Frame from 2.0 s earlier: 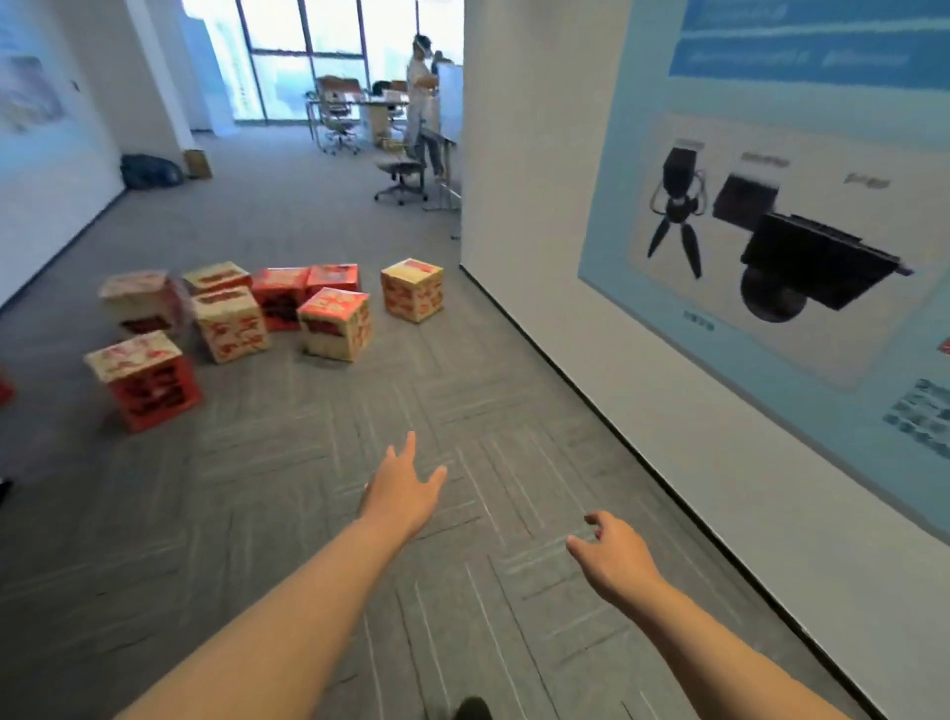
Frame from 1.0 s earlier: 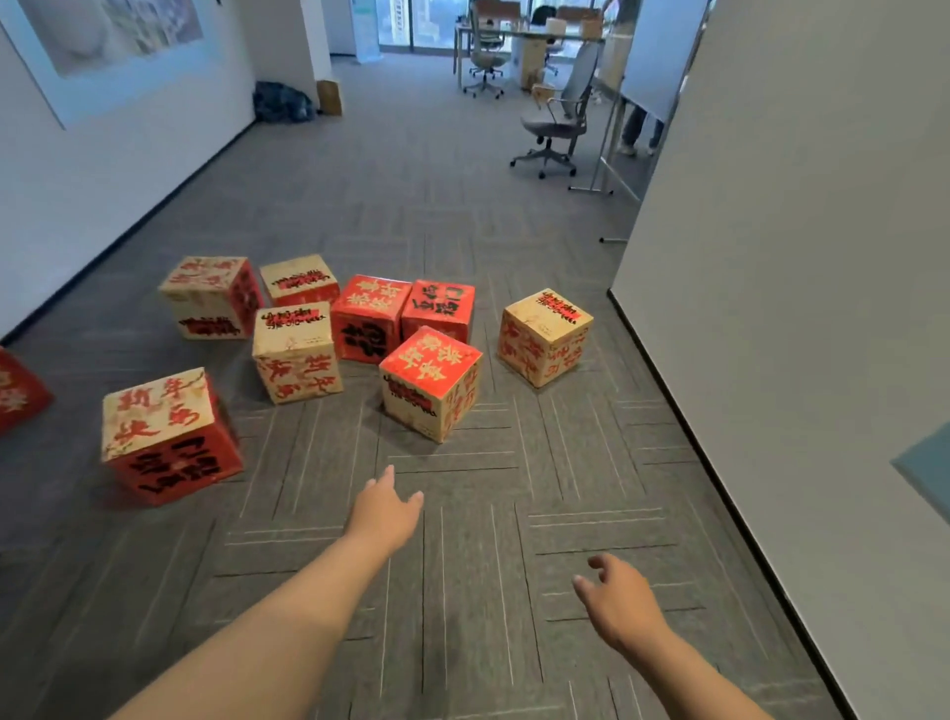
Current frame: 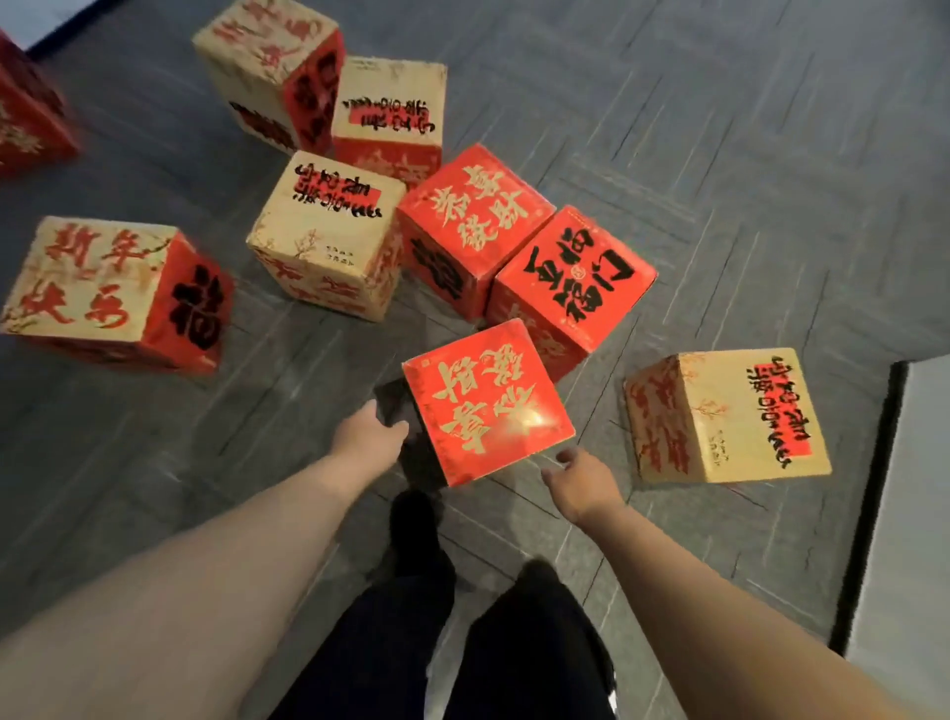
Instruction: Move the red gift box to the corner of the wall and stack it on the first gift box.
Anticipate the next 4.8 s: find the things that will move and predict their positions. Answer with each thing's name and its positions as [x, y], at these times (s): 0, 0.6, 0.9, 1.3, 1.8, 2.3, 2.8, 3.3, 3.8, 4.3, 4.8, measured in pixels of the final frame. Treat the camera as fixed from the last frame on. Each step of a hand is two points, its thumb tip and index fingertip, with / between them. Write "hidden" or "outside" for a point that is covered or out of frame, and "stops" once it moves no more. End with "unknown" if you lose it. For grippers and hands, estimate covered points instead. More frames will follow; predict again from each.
red gift box with gold calligraphy: [487, 401] [481, 408] [460, 405] [210, 313] hidden hidden hidden hidden hidden hidden hidden
left hand: [405, 420]/[372, 399] [452, 392]/[430, 419] [427, 389]/[420, 413] [42, 345]/[89, 402] unknown
right hand: [551, 468]/[558, 461] [535, 380]/[555, 368] [511, 376]/[514, 382] [262, 228]/[282, 244] unknown

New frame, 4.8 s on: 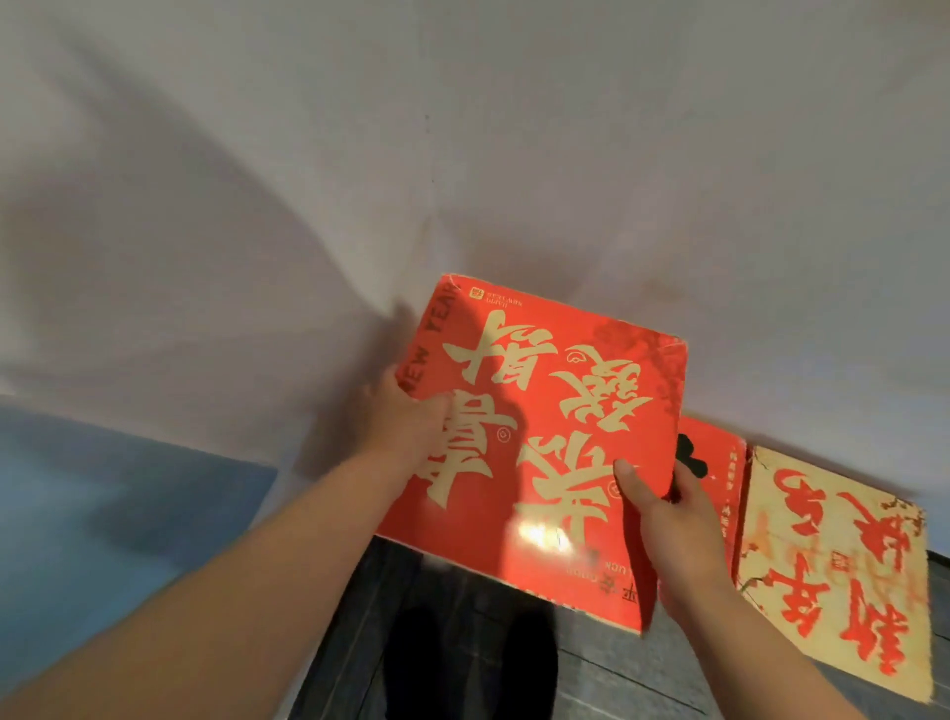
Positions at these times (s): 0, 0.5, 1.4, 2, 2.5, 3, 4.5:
red gift box with gold calligraphy: [537, 445] [518, 378] [497, 406] [501, 415] [504, 421] [507, 434] [497, 416]
left hand: [454, 391]/[436, 376] [434, 336]/[430, 323] [397, 502]/[405, 517] unknown
right hand: [611, 461]/[627, 449] [591, 394]/[603, 382] [593, 430]/[560, 430] unknown

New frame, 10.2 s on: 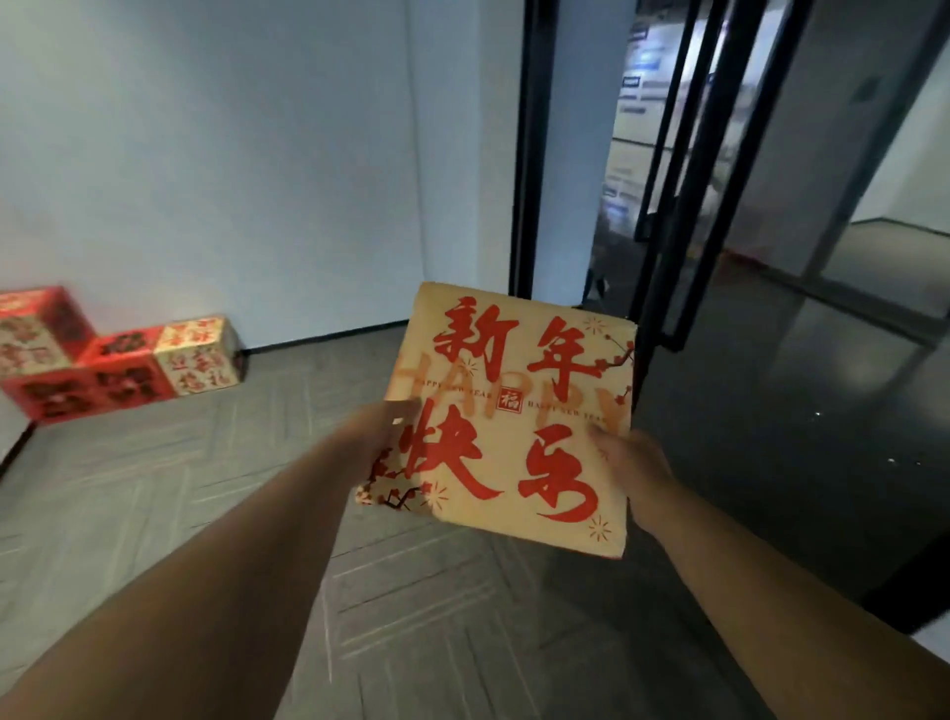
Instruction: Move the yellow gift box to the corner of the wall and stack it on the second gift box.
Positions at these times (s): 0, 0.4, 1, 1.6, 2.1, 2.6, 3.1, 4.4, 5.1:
yellow and red gift box with red New Year lettering: [505, 419] [330, 382] [164, 341] [128, 305] [113, 297] [110, 300] [118, 310] [105, 305] [106, 303]
left hand: [422, 409]/[422, 428] [256, 348]/[259, 371] [74, 300]/[87, 320] [61, 270]/[66, 282] [45, 270]/[49, 283] [45, 290]/[49, 291] [25, 302]/[20, 324] [41, 314]/[31, 322] [31, 311]/[32, 319]
right hand: [587, 423]/[579, 432] [358, 337]/[364, 344] [169, 288]/[173, 293] [133, 264]/[136, 269] [102, 267]/[112, 271] [109, 288]/[115, 289] [108, 292]/[117, 298] stops

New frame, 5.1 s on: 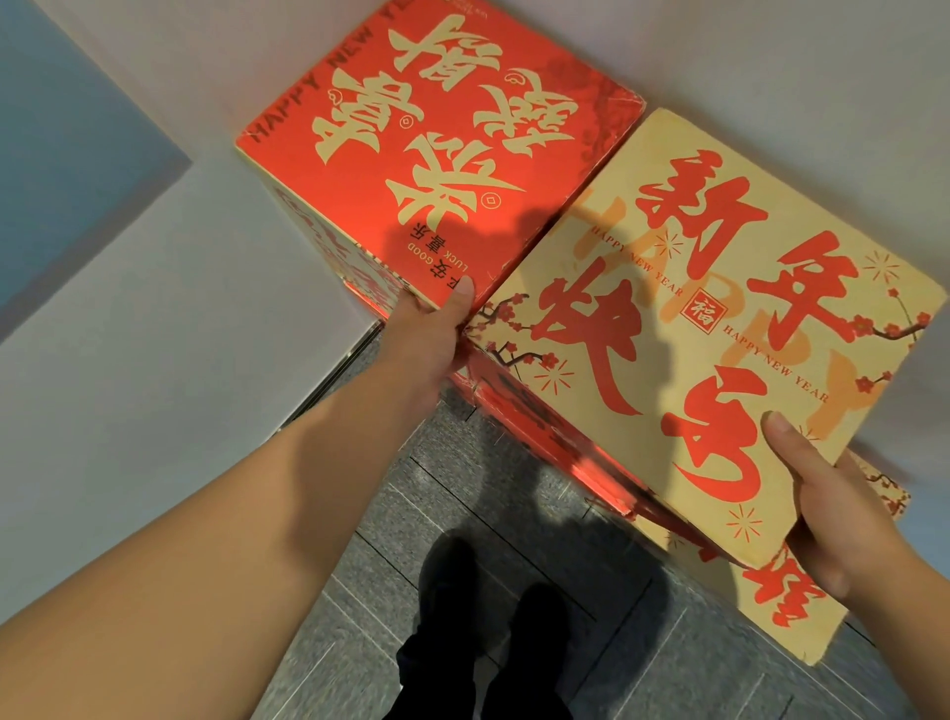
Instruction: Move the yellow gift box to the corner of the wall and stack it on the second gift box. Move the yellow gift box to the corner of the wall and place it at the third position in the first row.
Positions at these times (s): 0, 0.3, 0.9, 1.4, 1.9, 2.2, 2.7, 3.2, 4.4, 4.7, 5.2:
yellow and red gift box with red New Year lettering: [701, 338] [693, 346] [691, 352] [692, 343] [696, 341] [689, 341] [700, 344] [894, 386] hidden hidden hidden
left hand: [468, 280]/[458, 290] [460, 291]/[453, 298] [464, 289]/[483, 325] [467, 290]/[481, 322] [505, 307]/[494, 323] [490, 304]/[507, 329] [494, 292]/[495, 327] outside unknown
right hand: [764, 419]/[751, 397] [764, 427]/[750, 398] [756, 433]/[748, 407] [760, 415]/[747, 399] [827, 401]/[794, 395] [816, 394]/[777, 384] [858, 385]/[819, 376] outside unknown

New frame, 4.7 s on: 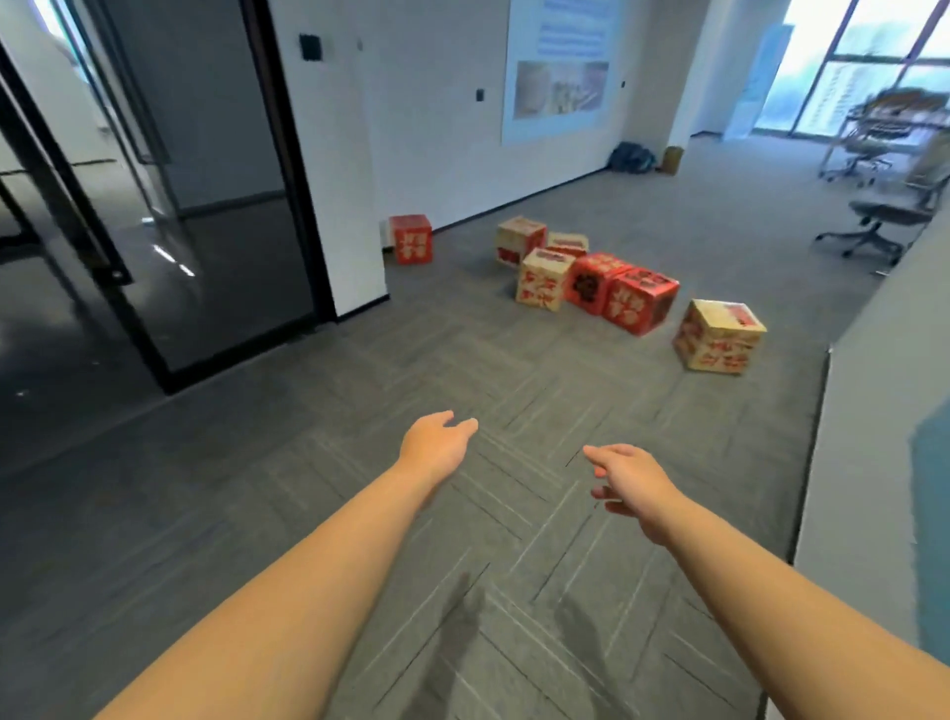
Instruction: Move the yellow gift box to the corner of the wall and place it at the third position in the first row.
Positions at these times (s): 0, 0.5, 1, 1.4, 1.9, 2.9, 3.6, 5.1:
yellow gift box with black calligraphy on a red patch: [720, 336] [720, 336] [720, 336] [720, 336] [720, 336] [720, 334] [721, 225] [555, 283]
left hand: [473, 419]/[450, 412] [572, 291]/[558, 296] [670, 251]/[659, 257] [710, 218]/[698, 224] [747, 218]/[741, 227] [714, 309]/[687, 314] [714, 193]/[695, 214] [618, 253]/[609, 275]
right hand: [583, 446]/[583, 457] [643, 320]/[641, 328] [733, 281]/[731, 289] [757, 241]/[755, 249] [785, 238]/[784, 241] [752, 313]/[764, 324] [748, 206]/[750, 215] [561, 230]/[565, 235]

